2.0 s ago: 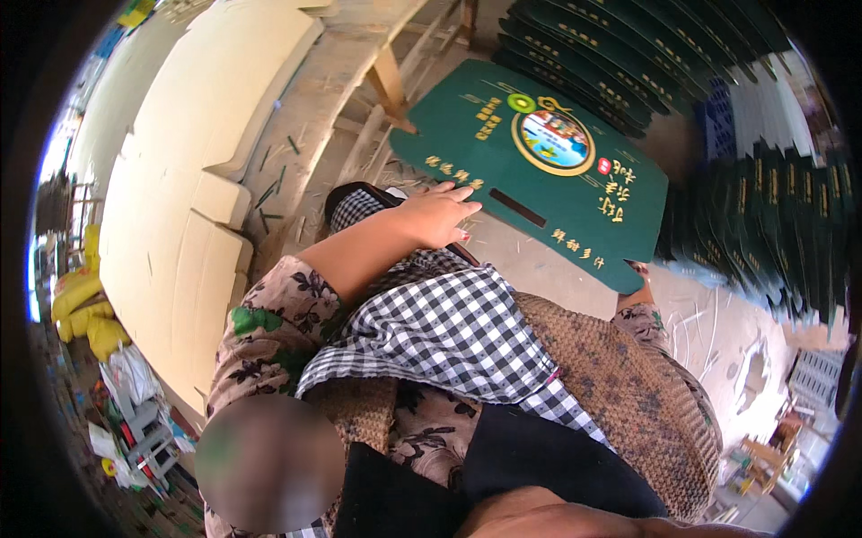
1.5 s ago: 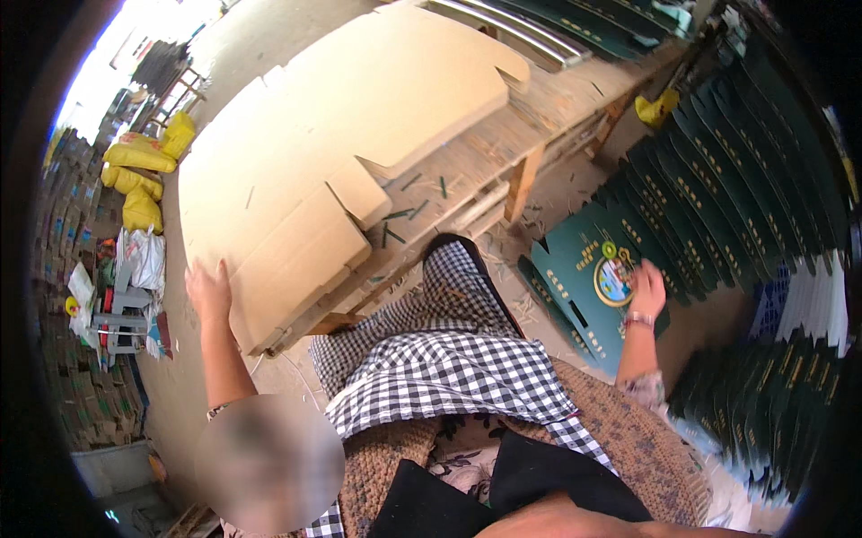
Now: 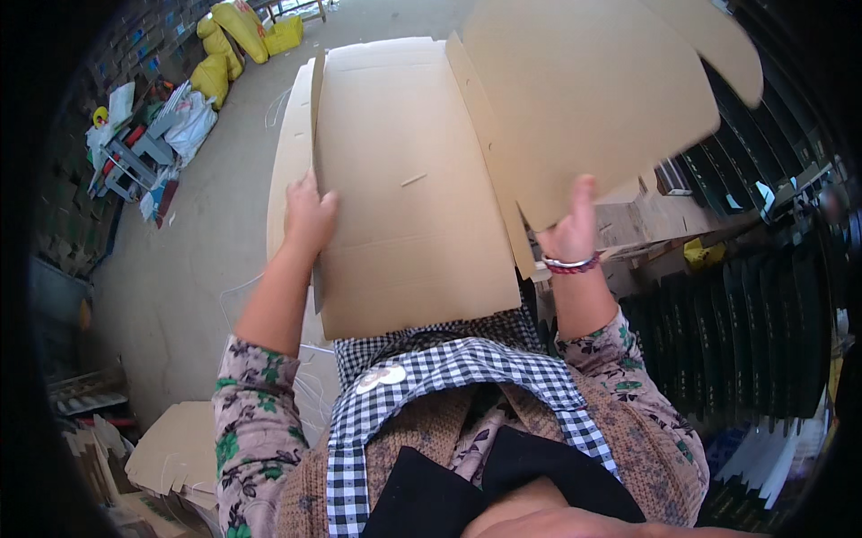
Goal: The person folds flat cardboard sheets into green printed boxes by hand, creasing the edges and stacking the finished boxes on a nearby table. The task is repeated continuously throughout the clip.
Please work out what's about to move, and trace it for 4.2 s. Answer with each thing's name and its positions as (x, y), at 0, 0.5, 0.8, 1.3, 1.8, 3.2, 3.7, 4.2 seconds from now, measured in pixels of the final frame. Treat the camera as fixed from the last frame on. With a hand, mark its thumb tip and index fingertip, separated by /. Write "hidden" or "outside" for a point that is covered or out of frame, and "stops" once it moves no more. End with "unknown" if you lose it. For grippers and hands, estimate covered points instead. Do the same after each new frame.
green printed cardboard box: (465, 168) (465, 182) (463, 185) (450, 167) (448, 146) (454, 145) (394, 183) (397, 202)
left hand: (319, 191)/(312, 171) (329, 235)/(333, 210) (349, 247)/(360, 210) (358, 232)/(353, 220) (371, 166)/(370, 148) (517, 279)/(549, 256) (311, 227)/(339, 206) (288, 183)/(312, 165)
right hand: (591, 177)/(556, 154) (542, 183)/(526, 185) (537, 183)/(520, 182) (561, 178)/(540, 187) (525, 165)/(529, 165) (535, 139)/(534, 116) (529, 199)/(511, 193) (493, 302)/(468, 274)

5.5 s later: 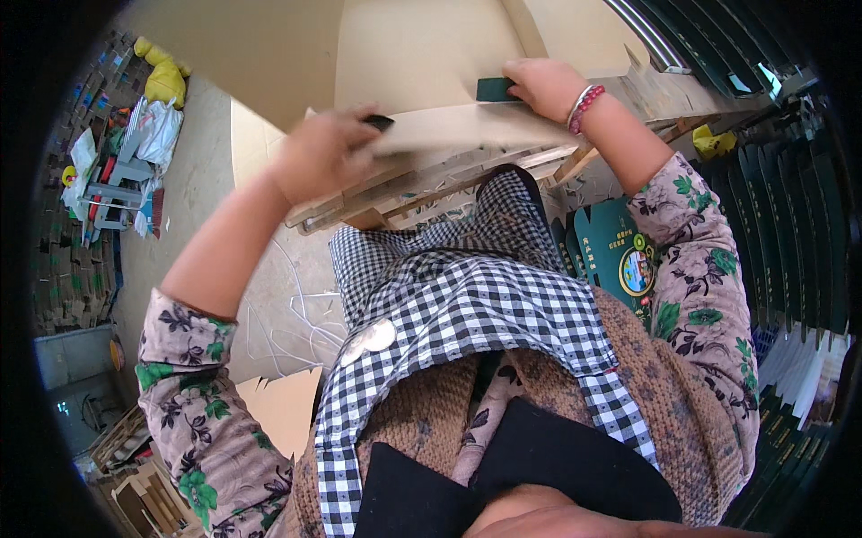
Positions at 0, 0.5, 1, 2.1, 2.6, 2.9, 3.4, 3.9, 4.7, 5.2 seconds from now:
green printed cardboard box: (404, 67) (411, 73) (407, 78) (675, 229) (689, 262) (598, 279) stops
green printed cardboard box: hidden hidden hidden (396, 46) (396, 46) (396, 46) (408, 55) (398, 57) (437, 76) (443, 75)
left hand: (373, 159)/(369, 140) (357, 67)/(346, 42) (342, 158)/(345, 143) unknown
right hand: (513, 91)/(513, 77) (501, 61)/(516, 42) (488, 160)/(487, 144) (679, 330)/(676, 317) (610, 406)/(603, 397) (604, 383)/(598, 381) (647, 75)/(661, 73) (640, 46)/(657, 48) (638, 61)/(614, 44) (566, 65)/(551, 69)

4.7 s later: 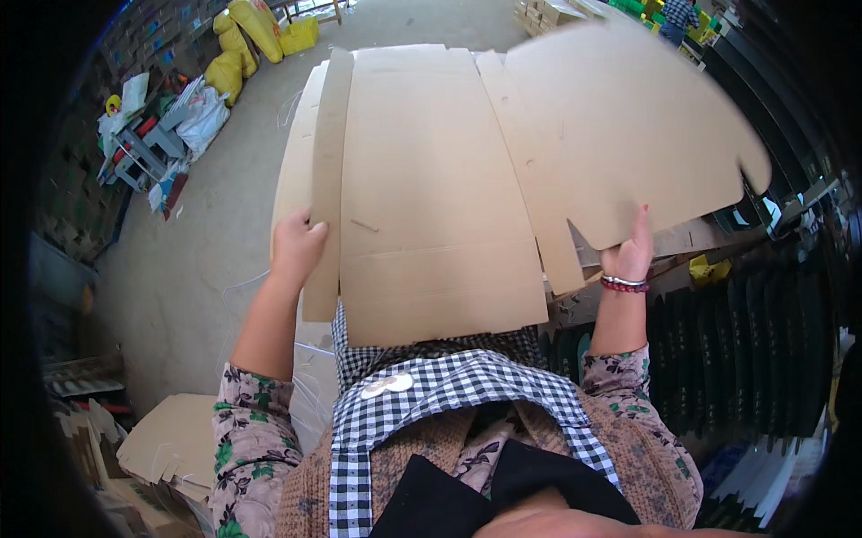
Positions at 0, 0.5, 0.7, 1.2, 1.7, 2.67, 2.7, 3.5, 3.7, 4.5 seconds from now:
green printed cardboard box: (485, 188) (488, 189) (483, 183) (477, 197) (478, 162) (464, 134) (449, 139) (406, 171) (412, 166) (442, 160)
left hand: (325, 219)/(323, 211) (352, 249)/(369, 214) (385, 215)/(372, 204) (378, 269)/(404, 213) (388, 162)/(364, 171) (507, 248)/(525, 232) (519, 269)/(541, 254) (302, 222)/(322, 190) (325, 199)/(333, 185) (408, 287)/(418, 223)
right hand: (639, 205)/(624, 189) (584, 203)/(572, 202) (578, 193)/(556, 186) (569, 196)/(551, 194) (564, 200)/(559, 200) (552, 157)/(555, 141) (540, 152)/(544, 133) (557, 240)/(526, 233) (568, 232)/(549, 220) (529, 190)/(539, 189)

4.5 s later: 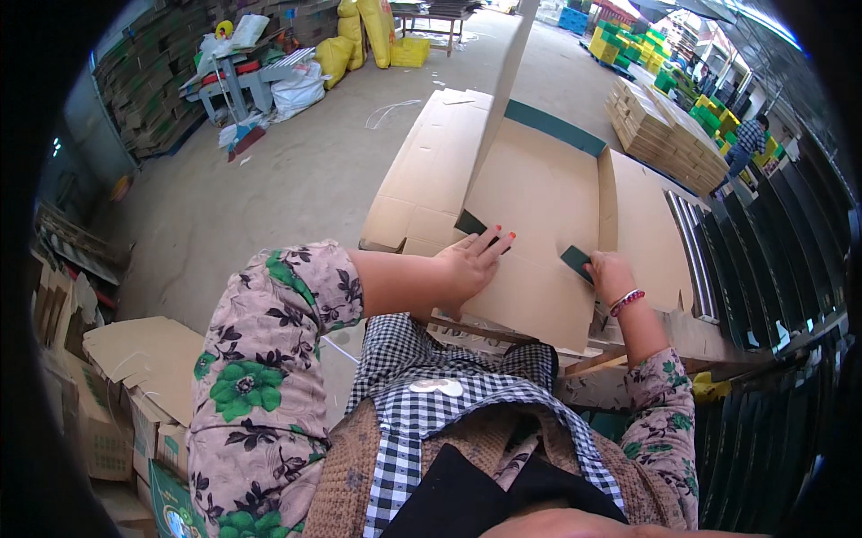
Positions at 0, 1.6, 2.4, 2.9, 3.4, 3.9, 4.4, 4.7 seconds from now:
green printed cardboard box: (532, 215) (566, 251) (588, 431) (595, 452) (603, 436) stops
green printed cardboard box: hidden (533, 213) (533, 213) (533, 213) (533, 213) (540, 228) (533, 246) (534, 251)
left hand: (465, 310)/(494, 260) (457, 218)/(451, 202) unknown
right hand: (589, 267)/(597, 268) (641, 301)/(655, 300) outside outside (475, 520)/(472, 518) (680, 289)/(702, 292) (699, 323)/(703, 324) (700, 338)/(691, 320)

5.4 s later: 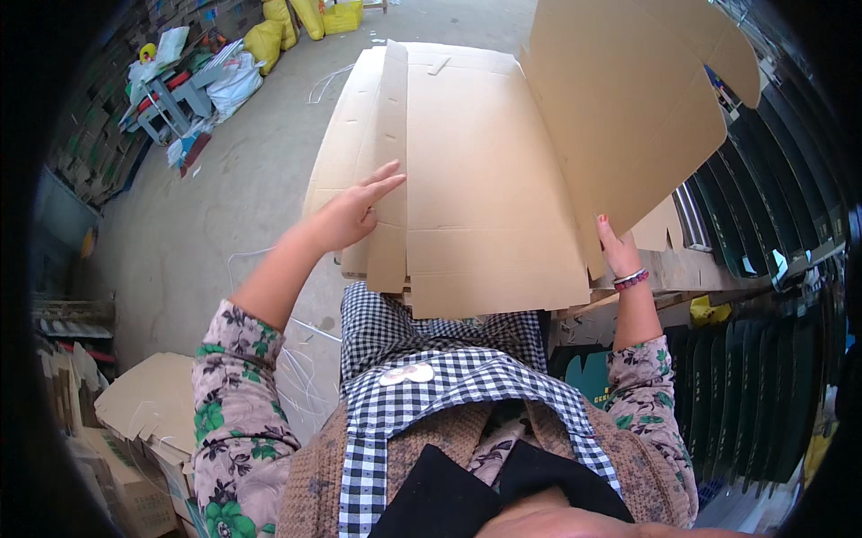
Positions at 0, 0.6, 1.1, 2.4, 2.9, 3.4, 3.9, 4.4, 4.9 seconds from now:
green printed cardboard box: (525, 182) (537, 173) (527, 200) (503, 178) (497, 161) (499, 155) (501, 150) (462, 147) (507, 180)
left hand: (366, 206)/(403, 170) (454, 223)/(451, 215) (424, 234)/(433, 219) (415, 194)/(408, 201) (443, 196)/(443, 172) (437, 237)/(435, 231) (478, 265)/(488, 255) (452, 280)/(479, 271) (390, 176)/(429, 165)
right hand: (602, 214)/(601, 208) (609, 215)/(597, 212) (607, 211)/(591, 216) (610, 216)/(584, 217) (568, 201)/(568, 210) (540, 246)/(543, 234) (567, 235)/(563, 226) (501, 214)/(497, 208) (593, 254)/(572, 239)

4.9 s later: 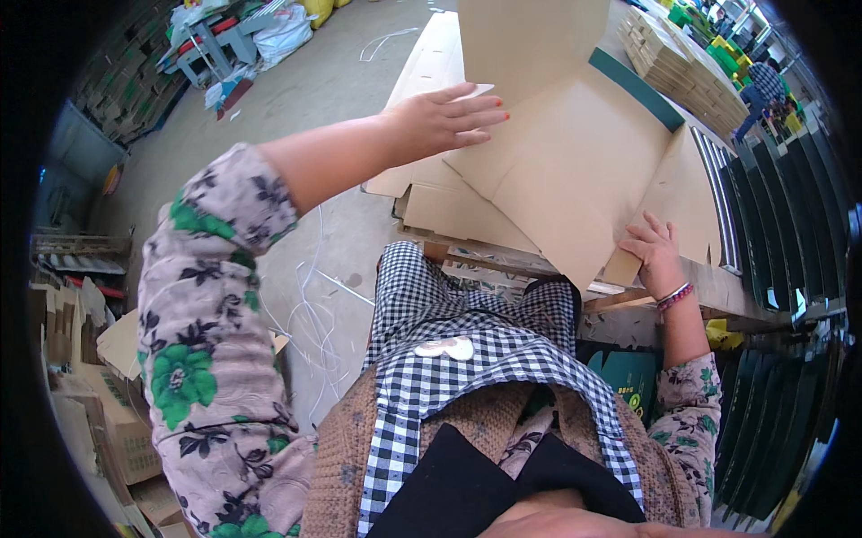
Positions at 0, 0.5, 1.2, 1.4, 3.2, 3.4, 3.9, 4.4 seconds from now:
green printed cardboard box: (566, 161) (580, 181) (587, 169) (593, 158) (681, 360) (627, 399) (622, 416) (598, 407)
left hand: (442, 135)/(487, 130) (542, 157)/(546, 156) (520, 199)/(512, 185) (554, 155)/(522, 144) (728, 320)/(765, 310) (610, 388)/(634, 381) (563, 342)/(592, 334) (526, 307)/(558, 292)
right hand: (639, 256)/(621, 237) (643, 241)/(649, 239) (625, 237)/(627, 232) (650, 212)/(642, 205) (638, 472)/(649, 464) (579, 499)/(579, 494) (520, 483)/(512, 477) (555, 416)/(549, 403)

